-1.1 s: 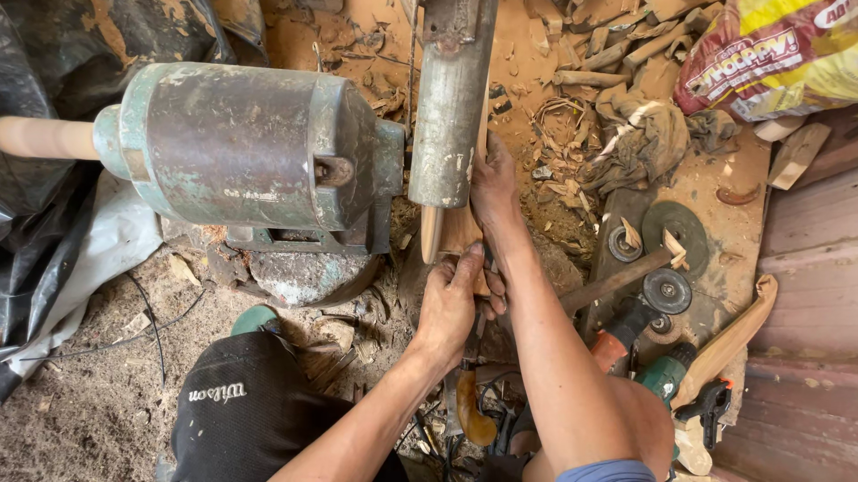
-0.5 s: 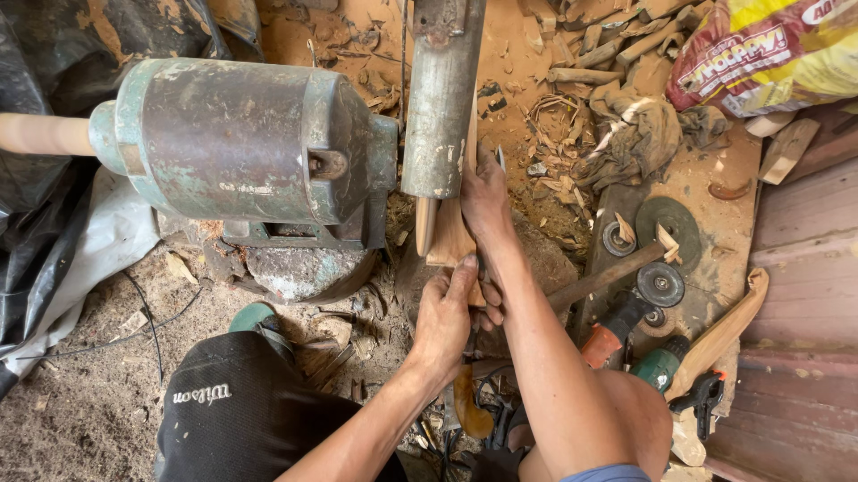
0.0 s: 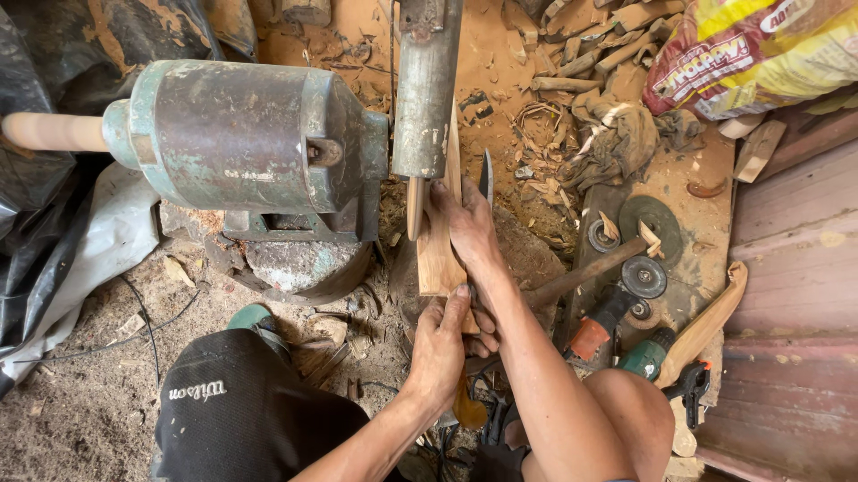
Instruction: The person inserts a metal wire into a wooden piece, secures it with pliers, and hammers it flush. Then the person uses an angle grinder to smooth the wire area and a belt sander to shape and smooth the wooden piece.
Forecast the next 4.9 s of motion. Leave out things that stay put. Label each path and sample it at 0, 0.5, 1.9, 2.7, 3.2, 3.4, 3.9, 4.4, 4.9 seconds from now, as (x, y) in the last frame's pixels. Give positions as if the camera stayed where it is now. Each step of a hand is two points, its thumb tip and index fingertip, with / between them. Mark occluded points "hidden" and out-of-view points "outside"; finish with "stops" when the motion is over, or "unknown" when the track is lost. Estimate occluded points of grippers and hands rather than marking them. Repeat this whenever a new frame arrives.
long curved wooden sheath piece: (449, 181) (444, 214) (527, 181) (469, 157) (464, 161) (465, 162) (465, 158) (461, 162) (454, 187)
left hand: (459, 290)/(476, 312) (471, 325)/(492, 354) (490, 364)/(490, 346) (430, 272)/(438, 279) (428, 265)/(436, 271) (429, 264)/(437, 269) (430, 275)/(434, 283) (428, 301)/(428, 310) (427, 334)/(428, 347)
right hand: (438, 188)/(461, 174) (440, 225)/(446, 212) (559, 171)/(519, 175) (463, 139)/(460, 121) (449, 135)/(445, 123) (451, 136)/(446, 123) (454, 149)/(450, 129) (455, 164)/(458, 148) (447, 193)/(466, 178)

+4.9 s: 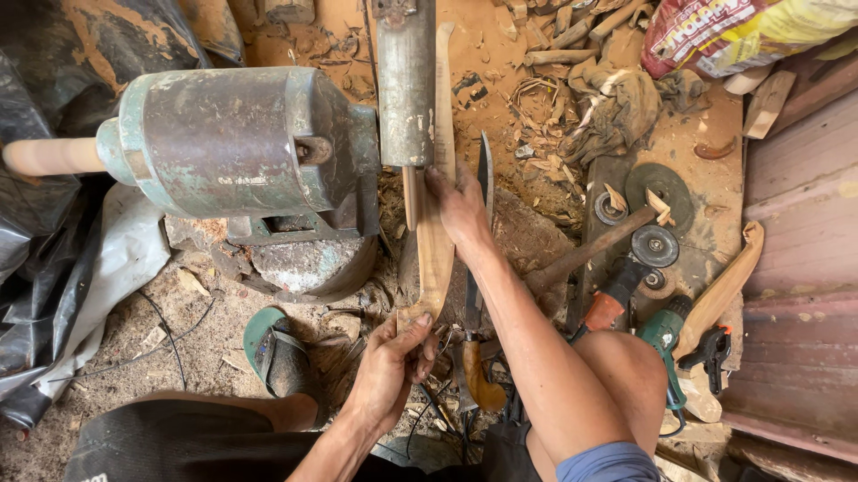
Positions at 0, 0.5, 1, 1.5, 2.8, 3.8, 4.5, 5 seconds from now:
long curved wooden sheath piece: (441, 167) (438, 194) (439, 223) (440, 242) (532, 192) (452, 129) (449, 133) (445, 150)
left hand: (425, 318)/(428, 330) (429, 354)/(432, 369) (436, 383)/(438, 406) (442, 407)/(445, 429) (493, 430)/(466, 385) (430, 255)/(435, 258) (424, 257)/(428, 259) (423, 294)/(427, 296)
right hand: (436, 175)/(455, 158) (431, 201)/(462, 181) (434, 228)/(464, 206) (436, 249)/(459, 223) (532, 226)/(498, 247) (446, 112)/(434, 102) (440, 119)/(433, 100) (439, 148)/(438, 131)

